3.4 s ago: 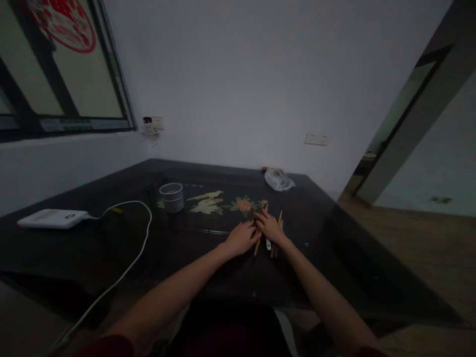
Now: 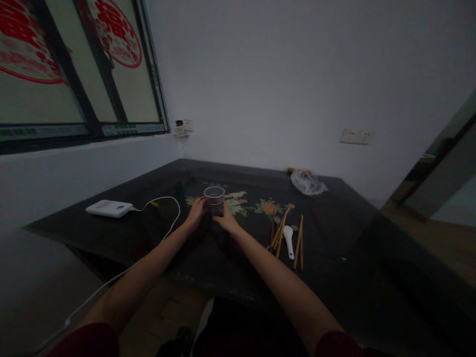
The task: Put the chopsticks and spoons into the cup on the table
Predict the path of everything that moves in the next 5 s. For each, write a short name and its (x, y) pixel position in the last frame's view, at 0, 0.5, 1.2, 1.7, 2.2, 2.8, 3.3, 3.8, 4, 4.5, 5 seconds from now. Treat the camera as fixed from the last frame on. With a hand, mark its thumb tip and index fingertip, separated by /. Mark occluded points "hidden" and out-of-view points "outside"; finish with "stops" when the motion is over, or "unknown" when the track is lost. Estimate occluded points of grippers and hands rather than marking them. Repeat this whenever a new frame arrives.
translucent plastic cup: (215, 200) (248, 209) (261, 213) (261, 215) stops
left hand: (206, 201)/(208, 198) (239, 205)/(242, 204) (250, 210)/(254, 208) (250, 209)/(254, 210) (250, 209)/(254, 210) (250, 209)/(253, 212) (251, 209)/(255, 212) (251, 208)/(254, 213) (251, 206)/(255, 211) (243, 197)/(248, 198) (246, 197)/(251, 197)
right hand: (213, 218)/(219, 196) (249, 226)/(248, 207) (271, 226)/(265, 214) (271, 233)/(271, 217) (275, 237)/(271, 218) (272, 236)/(269, 219) (270, 232)/(270, 222) (269, 232)/(270, 219) (269, 232)/(270, 220) (273, 230)/(273, 216) (283, 223)/(280, 217)

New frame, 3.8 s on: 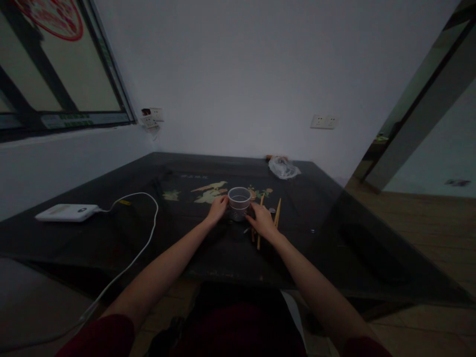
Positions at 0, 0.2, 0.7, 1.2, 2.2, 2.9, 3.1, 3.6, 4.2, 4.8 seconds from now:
pair of wooden chopsticks: (277, 216) (277, 216) (277, 216) (277, 216) (279, 224) (289, 219) (291, 221) (290, 200) (294, 202) (297, 202)
left hand: (229, 196)/(233, 200) (229, 194)/(233, 198) (219, 186)/(224, 186) (221, 185)/(226, 185) (268, 235)/(269, 238) (268, 234)/(270, 235) (268, 234)/(271, 235) (267, 229)/(272, 228) stops
right hand: (247, 216)/(248, 204) (248, 216)/(248, 205) (251, 214)/(250, 201) (258, 207)/(256, 201) (275, 211)/(277, 209) (282, 217)/(284, 209) (284, 215)/(286, 208) (281, 195)/(280, 189) (278, 200)/(276, 202) (283, 202)/(281, 198)

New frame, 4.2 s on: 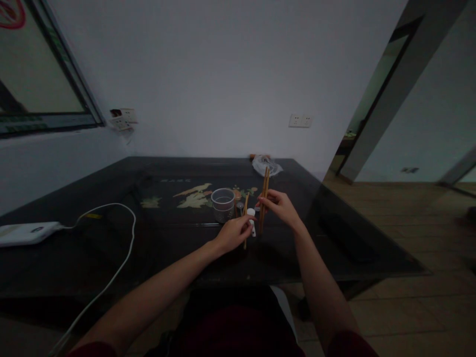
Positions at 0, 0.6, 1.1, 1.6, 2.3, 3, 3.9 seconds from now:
pair of wooden chopsticks: (264, 200) (267, 200) (267, 200) (266, 198) (264, 199) (264, 202) (239, 206)
left hand: (252, 227)/(257, 221) (252, 228)/(257, 224) (252, 227)/(256, 224) (259, 228)/(258, 226) (259, 229)/(256, 229) (257, 228)/(256, 218) (229, 216)/(222, 199)

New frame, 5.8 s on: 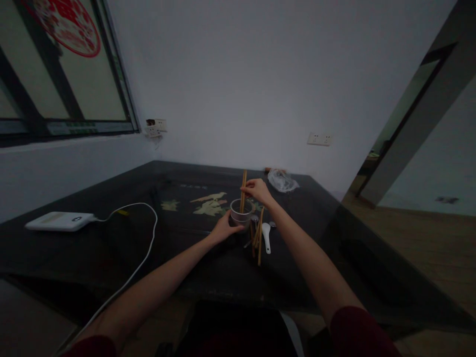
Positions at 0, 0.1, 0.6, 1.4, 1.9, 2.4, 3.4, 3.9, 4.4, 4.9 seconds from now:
right hand: (239, 189)/(242, 190) (238, 189)/(242, 190) (238, 189)/(242, 190) (239, 189)/(242, 189) (238, 189)/(241, 190) (238, 190)/(241, 190) (259, 195)/(258, 195) (273, 216)/(271, 218) (273, 217)/(272, 221) (272, 220)/(271, 222)

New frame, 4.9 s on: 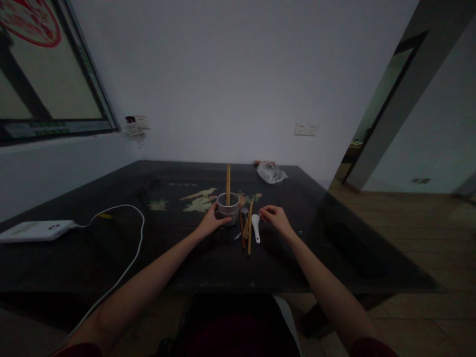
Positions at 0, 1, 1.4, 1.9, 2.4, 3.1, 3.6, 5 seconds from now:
left hand: (231, 218)/(224, 202) (242, 230)/(238, 232) (245, 229)/(240, 229) (241, 230)/(237, 232) (241, 230)/(235, 232) (242, 228)/(237, 232) stops
right hand: (260, 211)/(260, 213) (258, 212)/(257, 215) (256, 214)/(255, 217) (255, 216)/(253, 219) (254, 219)/(253, 221) (250, 226)/(254, 228) stops

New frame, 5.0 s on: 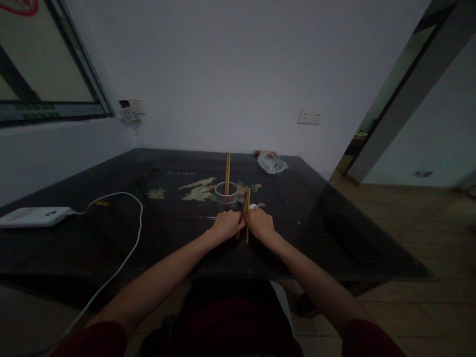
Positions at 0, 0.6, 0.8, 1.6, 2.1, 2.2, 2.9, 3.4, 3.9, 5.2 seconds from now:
pair of wooden chopsticks: (247, 214) (249, 210) (252, 204) (250, 196) (251, 193) (251, 193) (251, 194) (250, 197) (246, 204) (206, 144)
left hand: (244, 220)/(238, 223) (243, 217)/(239, 222) (245, 212)/(242, 220) (251, 211)/(249, 215) (250, 211)/(249, 212) (250, 211)/(248, 212) (252, 214)/(251, 215) (247, 212)/(245, 208) (249, 202)/(246, 202) (208, 144)/(207, 145)
right hand: (250, 214)/(250, 216) (253, 210)/(255, 214) (256, 201)/(257, 207) (250, 201)/(253, 205) (250, 202)/(252, 204) (250, 202)/(253, 204) (249, 204)/(249, 204) (248, 209)/(249, 211) (243, 215)/(244, 217) (241, 201)/(244, 187)

